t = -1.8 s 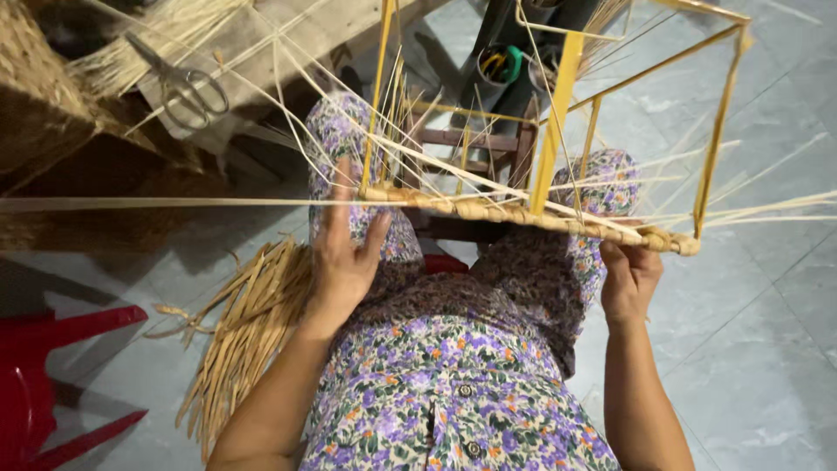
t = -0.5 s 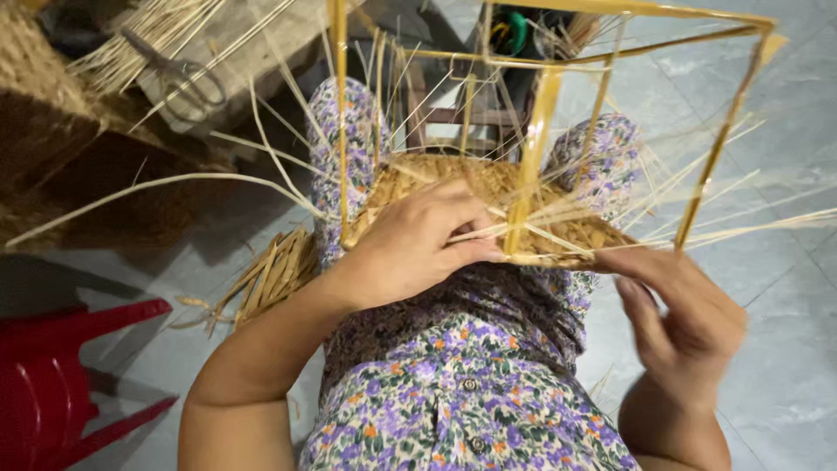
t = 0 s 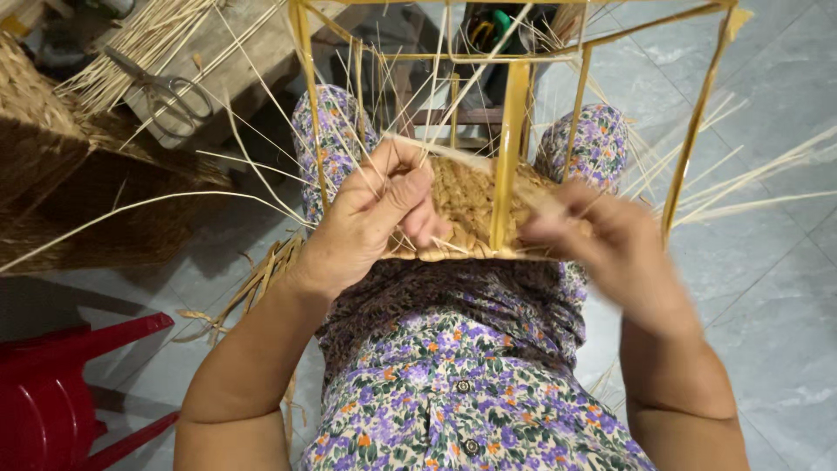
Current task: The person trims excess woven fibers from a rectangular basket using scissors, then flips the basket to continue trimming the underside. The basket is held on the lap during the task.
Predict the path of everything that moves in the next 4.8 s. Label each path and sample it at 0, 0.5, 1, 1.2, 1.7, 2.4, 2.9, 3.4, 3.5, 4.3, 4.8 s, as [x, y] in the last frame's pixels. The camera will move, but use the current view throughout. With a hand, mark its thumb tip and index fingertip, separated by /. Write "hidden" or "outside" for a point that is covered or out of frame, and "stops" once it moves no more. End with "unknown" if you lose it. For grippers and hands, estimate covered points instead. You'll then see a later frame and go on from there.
rectangular basket with woven base and yellow wire frame: [477, 170] [483, 171] [476, 168] [469, 168] [495, 169] [494, 169] [494, 167] [493, 169] [494, 170] [483, 160] [477, 144]
left hand: [422, 174]/[432, 183] [352, 149]/[380, 170] [347, 144]/[358, 147] [369, 152]/[373, 150] [356, 146]/[381, 155] [352, 153]/[376, 165] [350, 154]/[376, 163] [355, 148]/[380, 161] [355, 148]/[382, 159] [359, 136]/[377, 140] [406, 100]/[400, 86]
right hand: [549, 211]/[549, 211] [604, 261]/[609, 223] [555, 245]/[568, 215] [520, 229]/[530, 191] [706, 253]/[708, 245] [693, 254]/[733, 237] [700, 271]/[712, 271] [664, 262]/[641, 241] [649, 251]/[658, 249] [537, 181]/[592, 90] [643, 97]/[735, 10]

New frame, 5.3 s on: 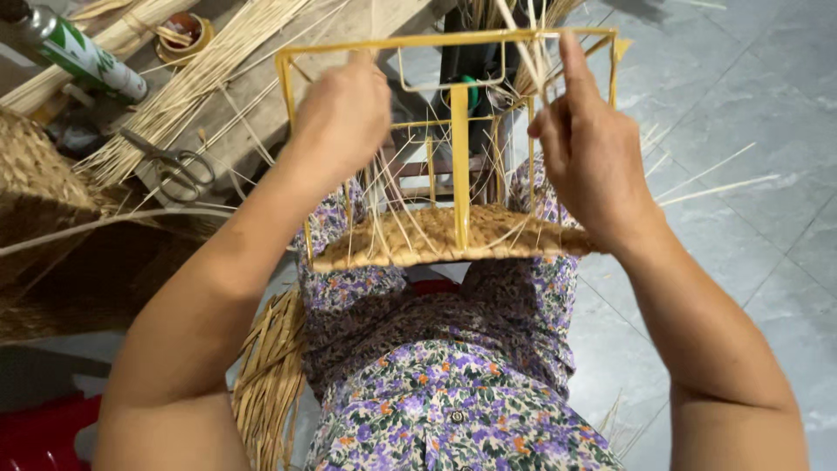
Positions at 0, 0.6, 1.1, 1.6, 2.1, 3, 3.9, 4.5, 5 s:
rectangular basket with woven base and yellow wire frame: [451, 190] [452, 193] [461, 197] [481, 188] [505, 160] [504, 72] [300, 24] outside outside
left hand: [380, 94]/[369, 92] [336, 178]/[308, 130] [310, 248]/[311, 232] [330, 238]/[300, 203] [301, 216]/[287, 206] [360, 106]/[367, 98] [167, 15]/outside outside outside
right hand: [540, 123]/[558, 51] [666, 58]/[651, 59] [653, 23]/[649, 28] [656, 35]/[648, 27] [659, 136]/[656, 100] outside unknown

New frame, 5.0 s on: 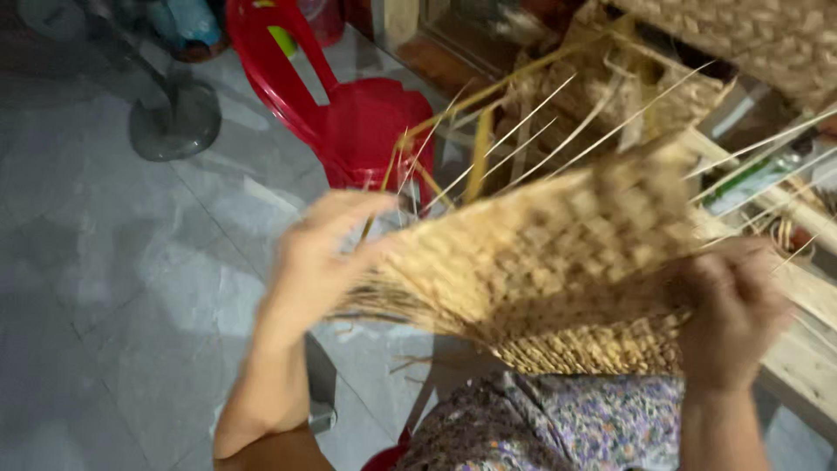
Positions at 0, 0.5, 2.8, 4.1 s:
rectangular basket with woven base and yellow wire frame: [536, 242] [471, 268] [545, 193] [541, 197]
left hand: [388, 242]/[385, 208] [424, 288]/[421, 279] [595, 193]/[578, 177] outside
right hand: [700, 268]/[691, 280] [600, 261]/[599, 239] [607, 363]/[602, 355] [607, 365]/[601, 356]

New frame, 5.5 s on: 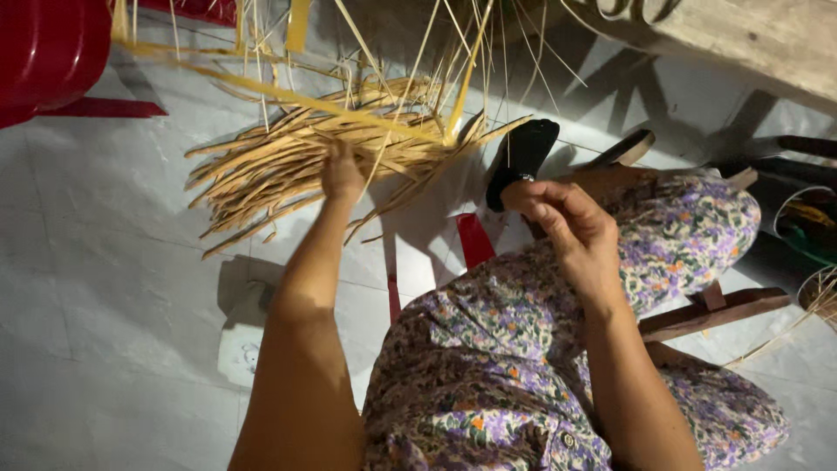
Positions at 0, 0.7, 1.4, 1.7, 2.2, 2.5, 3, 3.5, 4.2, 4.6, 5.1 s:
rectangular basket with woven base and yellow wire frame: [307, 26] [307, 26] [307, 26] outside outside outside outside [351, 3] outside outside outside
bundle of flat dried golden fiber strips: [314, 157] [321, 148] [345, 165] [346, 171] [372, 181] [387, 180] [360, 167] [369, 180] [310, 270] [303, 261] [750, 404]
left hand: [356, 161]/[348, 128] [357, 104]/[349, 70] [376, 138]/[369, 133] [376, 139]/[371, 135] [409, 162]/[399, 150] [420, 159]/[407, 143] [386, 143]/[375, 113] [415, 162]/[392, 160] [333, 267]/[322, 258] [330, 284]/[343, 243] [733, 431]/[773, 375]
right hand: [535, 206]/[528, 190] [483, 189]/[477, 170] [472, 134]/[491, 81] [450, 108]/[438, 54] [480, 110]/[470, 76] [486, 110]/[470, 70] [479, 114]/[464, 72] [477, 124]/[463, 82] [501, 116]/[499, 54] [603, 176]/[620, 120] [671, 435]/[681, 388]

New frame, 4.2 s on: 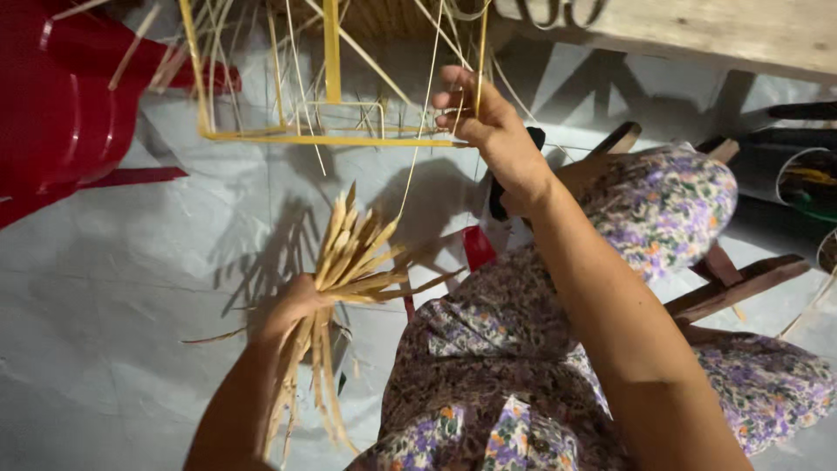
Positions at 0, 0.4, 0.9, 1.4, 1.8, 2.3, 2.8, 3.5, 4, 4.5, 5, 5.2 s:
rectangular basket with woven base and yellow wire frame: [347, 39] [318, 6] stops
bundle of flat dried golden fiber strips: [320, 301] [300, 295] [730, 365] [680, 357] [656, 363] [675, 396] [696, 438] [647, 385] [643, 379] [642, 380] [637, 390] [639, 397]
left hand: [340, 295]/[330, 288] [321, 305]/[331, 265] [724, 401]/[756, 338] [694, 401]/[777, 317] [681, 442]/[795, 399] [639, 421]/[780, 438] [653, 460]/outside [665, 447]/[742, 382] [692, 433]/[704, 376] [653, 440]/[714, 366] [617, 434]/[738, 418] [603, 445]/[736, 428]
right hand: [458, 130]/[446, 76] [560, 169]/[566, 116] [689, 423]/[694, 372] [738, 449]/[708, 404] [699, 431]/[685, 404] [730, 454]/[724, 428] outside outside/[806, 442] [675, 465]/[699, 464] [695, 457]/[719, 463] outside outside/[780, 443]

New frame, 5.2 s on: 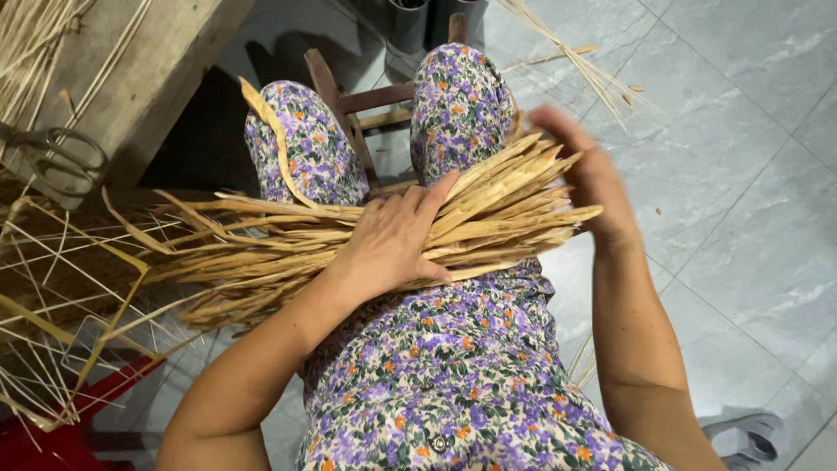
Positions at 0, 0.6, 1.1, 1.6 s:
bundle of flat dried golden fiber strips: [379, 238] [378, 240] [375, 240] [379, 215]
left hand: [444, 285]/[448, 168] [439, 250]/[430, 174] [448, 275]/[426, 164] [430, 217]/[430, 172]
right hand: [595, 141]/[558, 113] [724, 211]/[680, 209] [494, 208]/[495, 206] [553, 163]/[542, 165]

